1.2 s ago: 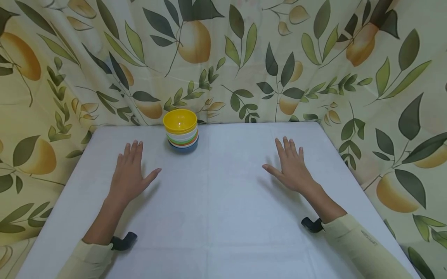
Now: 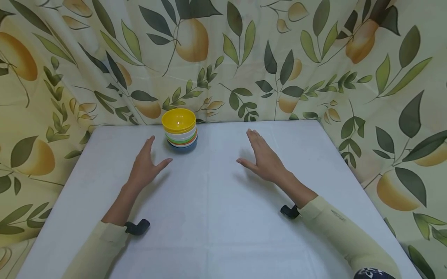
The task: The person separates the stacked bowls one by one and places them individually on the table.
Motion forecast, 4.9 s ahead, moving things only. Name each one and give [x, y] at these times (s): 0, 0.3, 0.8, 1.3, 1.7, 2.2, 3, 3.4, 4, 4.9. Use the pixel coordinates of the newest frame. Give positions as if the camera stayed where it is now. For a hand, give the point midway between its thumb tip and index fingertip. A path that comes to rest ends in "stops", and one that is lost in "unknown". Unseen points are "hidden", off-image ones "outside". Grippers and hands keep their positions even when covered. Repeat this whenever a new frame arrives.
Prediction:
right hand: [250, 146] [243, 144] [233, 142] [222, 139] [215, 135] [207, 131] [196, 126] [192, 128] [192, 131] [188, 129]

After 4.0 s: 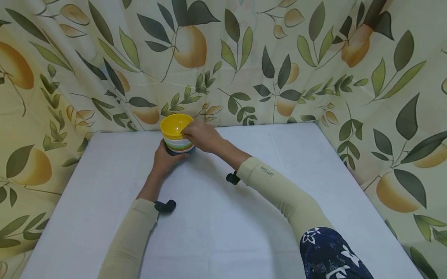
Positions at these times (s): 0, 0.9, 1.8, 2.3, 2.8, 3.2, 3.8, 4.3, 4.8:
yellow bowl: [177, 126] [176, 125] [177, 125] [177, 125] [178, 125] [178, 122] [183, 115] [197, 118] [209, 124]
right hand: [191, 136] [187, 134] [189, 125] [188, 126] [188, 126] [188, 122] [194, 115] [209, 117] [219, 124]

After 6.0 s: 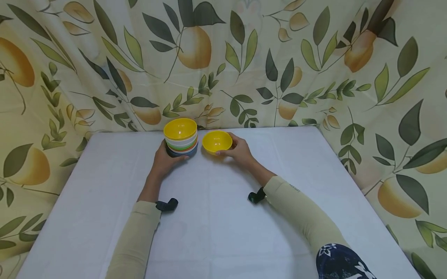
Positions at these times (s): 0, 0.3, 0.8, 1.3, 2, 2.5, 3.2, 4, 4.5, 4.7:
right hand: [228, 141] [228, 142] [228, 142] [228, 141] [229, 128] [217, 124] [200, 121] [193, 126] stops

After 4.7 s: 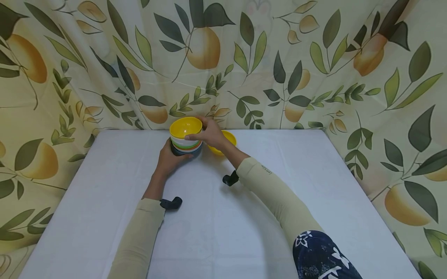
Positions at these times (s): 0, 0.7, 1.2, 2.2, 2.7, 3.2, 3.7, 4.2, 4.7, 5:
yellow bowl: [186, 128] [191, 121] [204, 116] [219, 116] [229, 118] [237, 123] [244, 129] [249, 133] [252, 137] [252, 139]
right hand: [197, 126] [203, 118] [217, 113] [234, 113] [243, 117] [251, 121] [257, 127] [262, 130] [265, 134] [265, 137]

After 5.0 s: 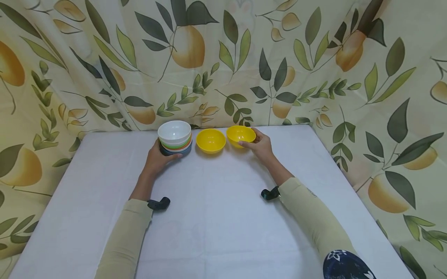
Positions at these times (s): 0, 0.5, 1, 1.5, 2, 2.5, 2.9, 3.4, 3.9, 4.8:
right hand: [254, 134] [256, 135] [257, 136] [256, 138] [256, 139] [255, 133] [228, 128] [198, 133] [190, 132] [185, 130]

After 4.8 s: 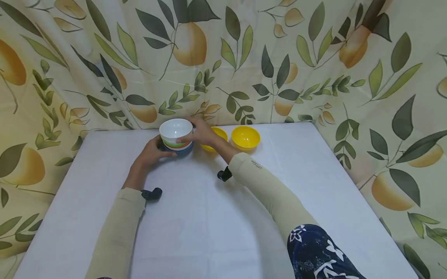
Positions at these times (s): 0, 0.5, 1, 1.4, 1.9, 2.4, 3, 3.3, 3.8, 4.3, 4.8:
white bowl: [176, 130] [176, 129] [180, 123] [193, 120] [213, 121] [232, 119] [249, 120] [263, 123] [273, 130] [276, 134] [277, 136]
right hand: [187, 129] [188, 128] [192, 122] [208, 118] [227, 120] [245, 118] [263, 120] [276, 122] [286, 129] [289, 134] [288, 137]

